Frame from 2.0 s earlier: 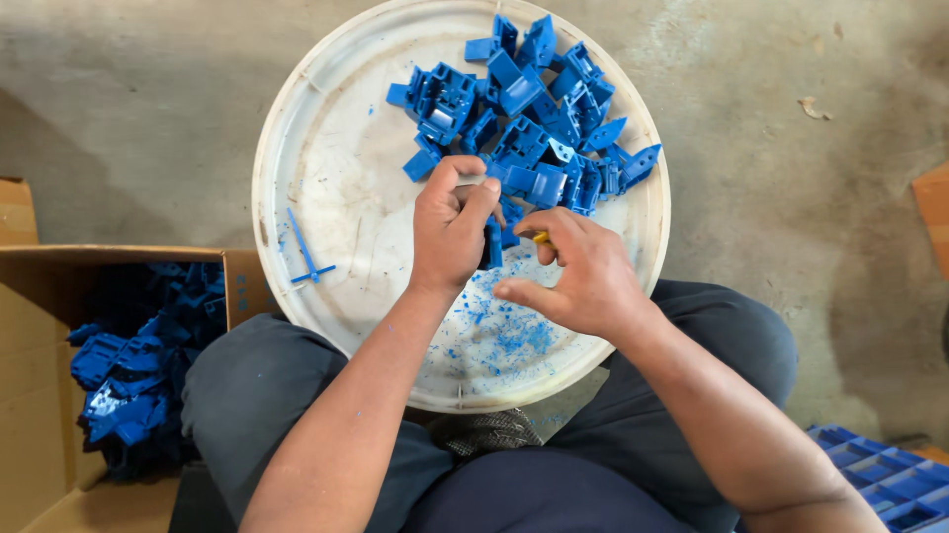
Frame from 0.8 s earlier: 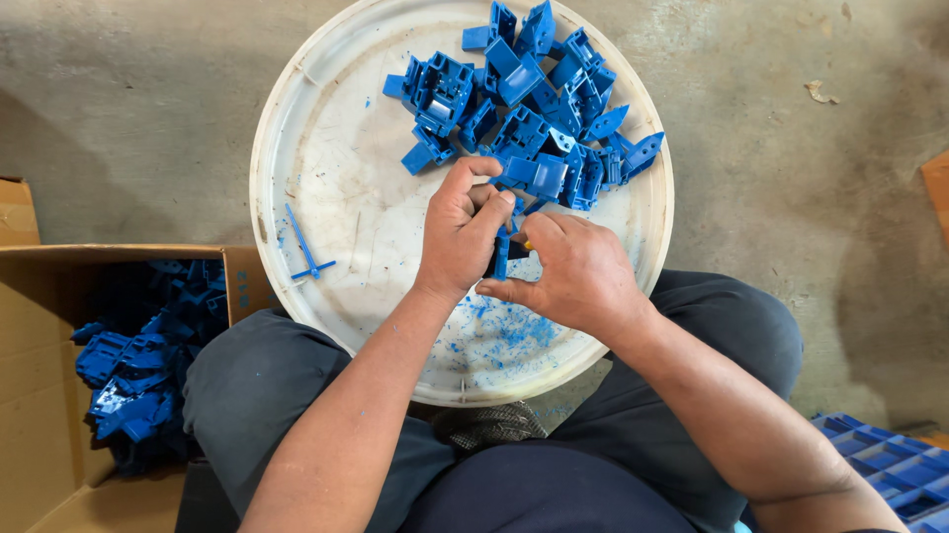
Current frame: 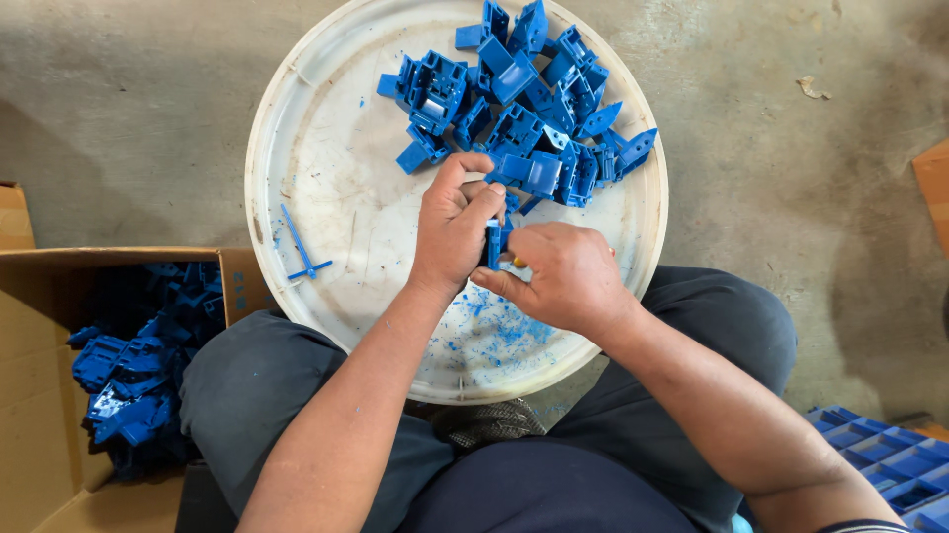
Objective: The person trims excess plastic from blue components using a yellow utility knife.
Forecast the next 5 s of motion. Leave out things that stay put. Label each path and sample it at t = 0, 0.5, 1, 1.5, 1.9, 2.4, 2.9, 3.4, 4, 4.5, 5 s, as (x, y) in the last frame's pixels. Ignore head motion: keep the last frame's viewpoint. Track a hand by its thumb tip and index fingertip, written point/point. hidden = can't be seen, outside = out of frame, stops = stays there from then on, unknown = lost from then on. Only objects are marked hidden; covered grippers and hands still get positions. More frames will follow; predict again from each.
blue plastic component: (492, 243) (495, 247) (495, 245) (497, 243) (496, 242) (499, 225) (503, 224) (502, 227) (503, 227) (504, 231) (506, 220)
yellow utility knife: (517, 261) (521, 244) (516, 256) (520, 253) (519, 262) (535, 243) (544, 216) (537, 221) (532, 228) (532, 232) (532, 255)
left hand: (501, 191)/(496, 171) (505, 195)/(501, 174) (504, 191)/(501, 176) (503, 189)/(500, 172) (503, 188)/(498, 169) (488, 176)/(485, 174) (488, 176)/(509, 201) (489, 177)/(510, 199) (495, 180)/(504, 213) (495, 180)/(503, 217) (496, 177)/(489, 212)
right hand: (477, 285)/(519, 261) (476, 287)/(520, 245) (477, 283)/(520, 259) (475, 282)/(518, 253) (475, 281)/(520, 266) (497, 257)/(535, 254) (497, 268)/(534, 213) (484, 292)/(531, 225) (481, 290)/(535, 233) (480, 290)/(539, 240) (491, 265)/(540, 264)

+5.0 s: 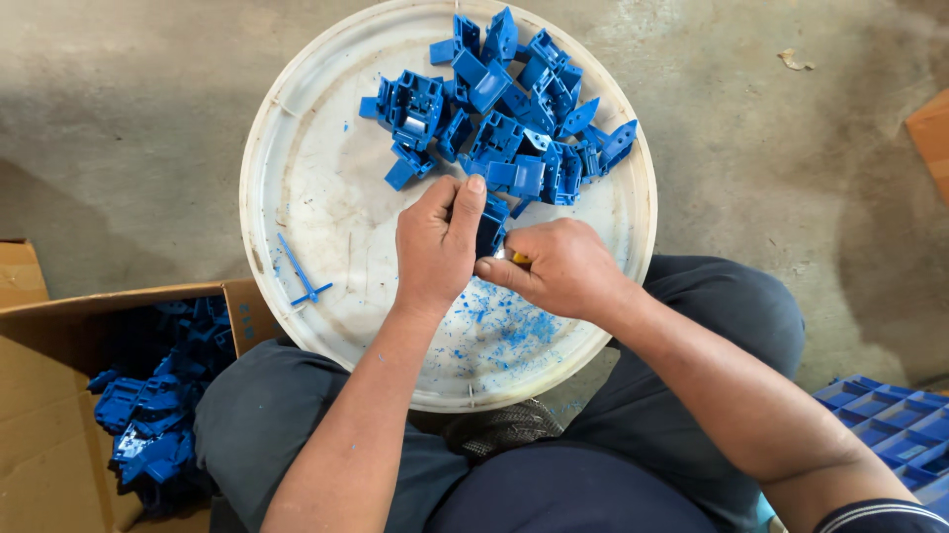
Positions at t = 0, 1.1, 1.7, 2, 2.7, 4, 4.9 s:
blue plastic component: (491, 225) (494, 217) (472, 230) (475, 228) (476, 230) (479, 214) (489, 229)
yellow utility knife: (520, 258) (519, 246) (506, 243) (507, 246) (505, 246) (517, 203) (535, 227)
left hand: (476, 184)/(474, 219) (491, 203)/(485, 212) (448, 167)/(455, 212) (455, 168)/(458, 213) (458, 168)/(460, 215) (459, 155)/(464, 189) (475, 174)/(472, 214)
right hand: (481, 271)/(530, 266) (489, 246)/(527, 250) (500, 242)/(497, 238) (492, 248)/(494, 240) (490, 252)/(492, 241) (516, 207)/(504, 195) (491, 288)/(520, 221)

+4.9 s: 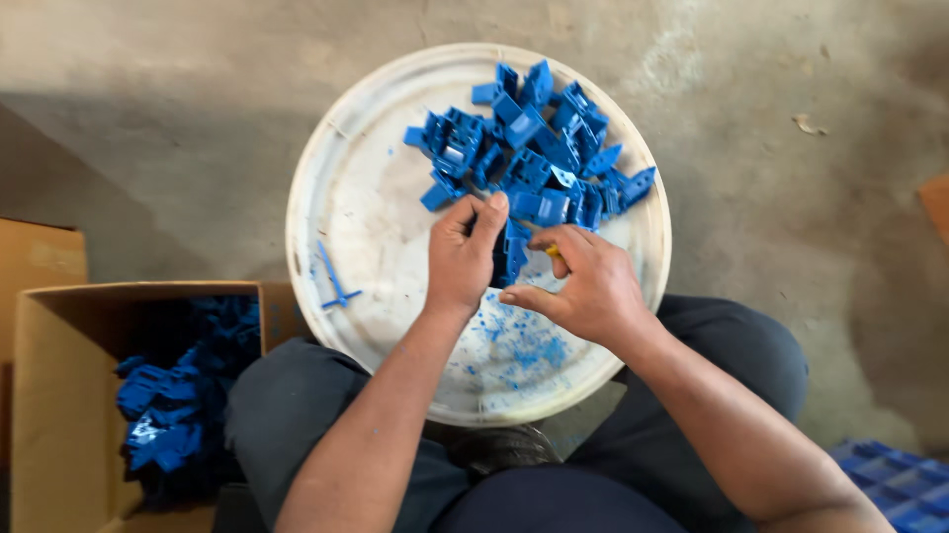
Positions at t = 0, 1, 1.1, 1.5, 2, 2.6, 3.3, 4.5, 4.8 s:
yellow utility knife: (552, 252) (535, 257) (534, 257) (529, 269) (528, 276) (528, 282) (530, 274) (541, 262) (543, 268)
left hand: (499, 201)/(494, 237) (515, 211)/(509, 239) (516, 211)/(510, 239) (513, 209)/(508, 239) (507, 202)/(500, 235) (512, 205)/(504, 235) (508, 202)/(502, 236) (478, 197)/(495, 215) (492, 202)/(502, 225)
right hand: (508, 305)/(538, 246) (494, 318)/(533, 260) (491, 317)/(532, 258) (492, 302)/(535, 271) (491, 299)/(528, 274) (490, 302)/(529, 278) (490, 301)/(532, 276) (504, 272)/(534, 272) (513, 269)/(539, 283)

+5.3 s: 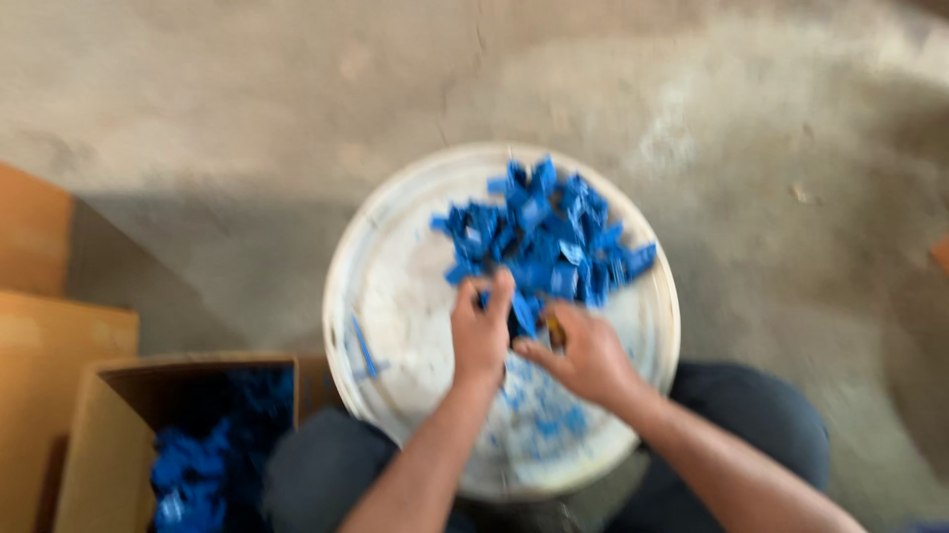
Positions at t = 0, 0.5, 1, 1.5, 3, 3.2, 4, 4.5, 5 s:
blue plastic component: (520, 315) (510, 317) (512, 317) (511, 321) (515, 315) (514, 317) (507, 314) (523, 311) (539, 335)
yellow utility knife: (555, 330) (538, 325) (535, 327) (534, 362) (545, 324) (542, 331) (550, 338) (558, 314) (561, 320)
left hand: (504, 275)/(502, 292) (496, 273)/(498, 294) (500, 273)/(498, 295) (506, 275)/(495, 302) (491, 276)/(499, 296) (492, 277)/(500, 301) (482, 283)/(496, 287) (520, 291)/(505, 279) (526, 306)/(530, 295)
right hand: (515, 351)/(543, 324) (504, 352)/(534, 326) (503, 352)/(534, 328) (505, 370)/(545, 372) (511, 360)/(541, 324) (506, 355)/(545, 333) (516, 362)/(554, 353) (539, 319)/(539, 330) (549, 328)/(548, 337)

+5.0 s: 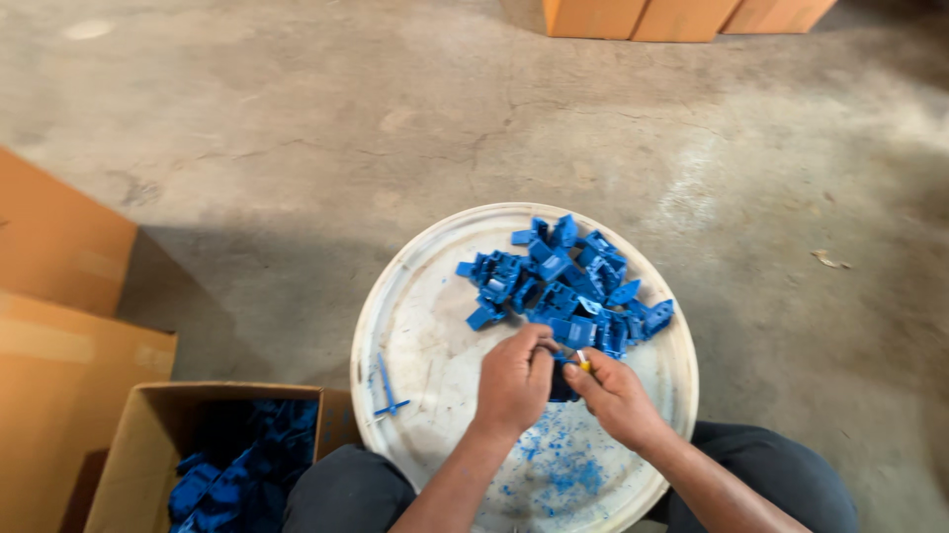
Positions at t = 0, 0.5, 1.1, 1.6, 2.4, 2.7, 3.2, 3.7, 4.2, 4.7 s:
blue plastic component: (562, 378) (611, 311) (551, 394) (551, 396) (551, 400) (550, 399) (548, 399) (550, 381) stops
yellow utility knife: (584, 364) (644, 293) (582, 380) (577, 384) (576, 387) (574, 398) (570, 418) (589, 382) (585, 374) (588, 374)
left hand: (548, 347)/(552, 338) (601, 295)/(599, 299) (543, 346)/(546, 349) (544, 354)/(545, 355) (546, 356)/(544, 362) (545, 357)/(543, 361) (541, 356)/(539, 359) (530, 345)/(540, 352) (535, 346)/(554, 358) (538, 348)/(558, 359)
right hand: (573, 372)/(572, 381) (640, 292)/(632, 289) (548, 433)/(569, 374) (546, 445)/(571, 383) (541, 444)/(575, 390) (537, 441)/(578, 402) (535, 436)/(581, 427) (565, 392)/(579, 395) (551, 408)/(581, 380) (551, 406)/(582, 381)

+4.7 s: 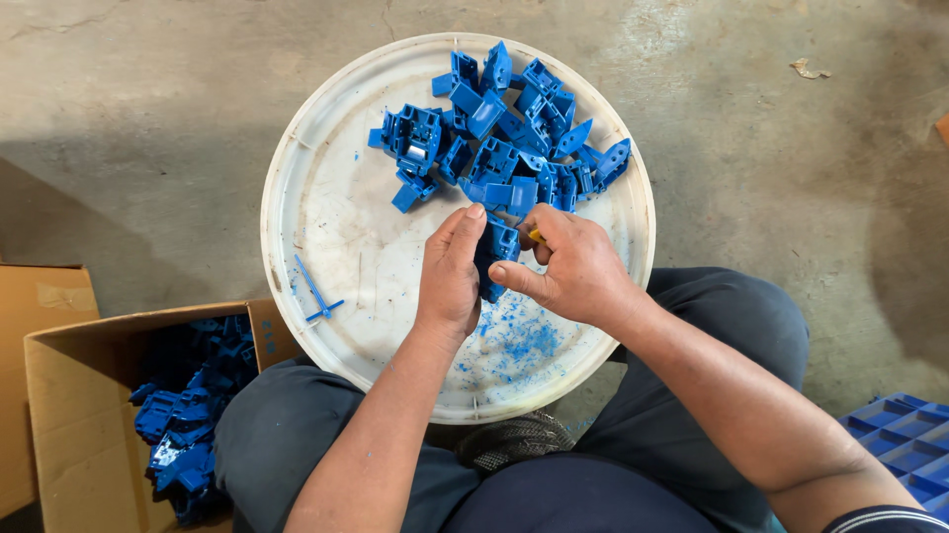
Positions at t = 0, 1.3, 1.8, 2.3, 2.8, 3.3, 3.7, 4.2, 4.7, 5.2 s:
blue plastic component: (497, 250) (490, 242) (491, 245) (495, 243) (492, 269) (499, 280) (480, 274) (486, 263) (499, 284) (498, 284)
yellow utility knife: (535, 235) (524, 236) (518, 247) (523, 265) (536, 262) (542, 260) (541, 286) (554, 288) (540, 294) (544, 307)
left hand: (474, 209)/(500, 220) (457, 206)/(471, 243) (465, 207)/(472, 247) (466, 207)/(473, 246) (498, 239)/(496, 251) (494, 248)/(498, 260) (474, 265)/(474, 257) (475, 267)/(470, 251) (499, 295)/(496, 277) (501, 290)/(496, 273)
right hand: (492, 277)/(529, 244) (485, 283)/(519, 234) (481, 277)/(522, 248) (491, 277)/(528, 267) (509, 272)/(524, 257) (550, 264)/(525, 265) (539, 297)/(523, 283) (515, 312)/(532, 282) (504, 322)/(535, 292) (508, 314)/(550, 310)

